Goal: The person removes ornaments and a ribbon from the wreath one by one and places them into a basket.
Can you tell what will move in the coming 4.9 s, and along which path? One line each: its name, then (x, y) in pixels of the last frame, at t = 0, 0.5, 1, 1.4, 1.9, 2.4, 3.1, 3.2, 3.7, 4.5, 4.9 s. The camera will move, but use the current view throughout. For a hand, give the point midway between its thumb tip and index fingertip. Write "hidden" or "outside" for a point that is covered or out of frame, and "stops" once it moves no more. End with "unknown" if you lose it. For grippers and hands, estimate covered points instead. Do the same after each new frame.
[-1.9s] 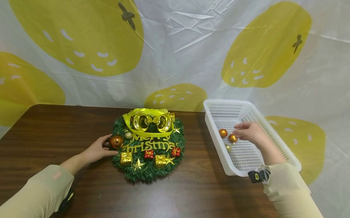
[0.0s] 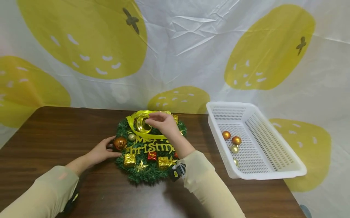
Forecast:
small glittery gold ball ornament: (132, 137) (132, 137) (132, 137) (132, 137) (131, 137) (131, 135) (136, 125) (138, 124) (150, 118) (173, 109) (183, 107)
right hand: (151, 118) (139, 126) (135, 131) (135, 132) (134, 135) (134, 134) (140, 124) (141, 122) (153, 115) (175, 108) (185, 106)

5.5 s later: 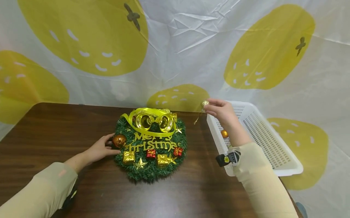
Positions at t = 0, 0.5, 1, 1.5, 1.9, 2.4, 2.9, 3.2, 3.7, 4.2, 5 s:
small glittery gold ball ornament: (205, 105) (224, 107) (237, 115) (242, 122) (227, 144) stops
right hand: (206, 104) (223, 106) (234, 114) (238, 120) (237, 115) (210, 104) (174, 105) (159, 110) (143, 122) (132, 128) (125, 134)

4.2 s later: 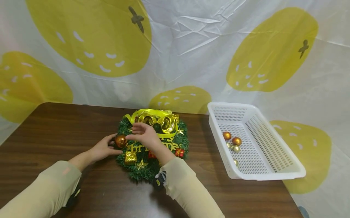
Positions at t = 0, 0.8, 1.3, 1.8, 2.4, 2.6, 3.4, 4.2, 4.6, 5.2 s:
large shiny copper ball ornament: (121, 141) (120, 140) (120, 140) (121, 139) (133, 128) (140, 125) (170, 114) (200, 110) (213, 111) (232, 114)
right hand: (134, 128) (127, 134) (126, 137) (127, 136) (138, 126) (144, 124) (173, 113) (201, 108) (213, 108) (230, 112)

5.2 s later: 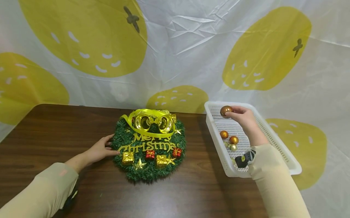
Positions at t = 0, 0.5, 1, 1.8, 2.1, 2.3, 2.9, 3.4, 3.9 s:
large shiny copper ball ornament: (226, 111) (229, 117) (229, 135) stops
right hand: (226, 111) (231, 115) (229, 120) (219, 108) (210, 106) (205, 107) (191, 111) (182, 117) (177, 122)

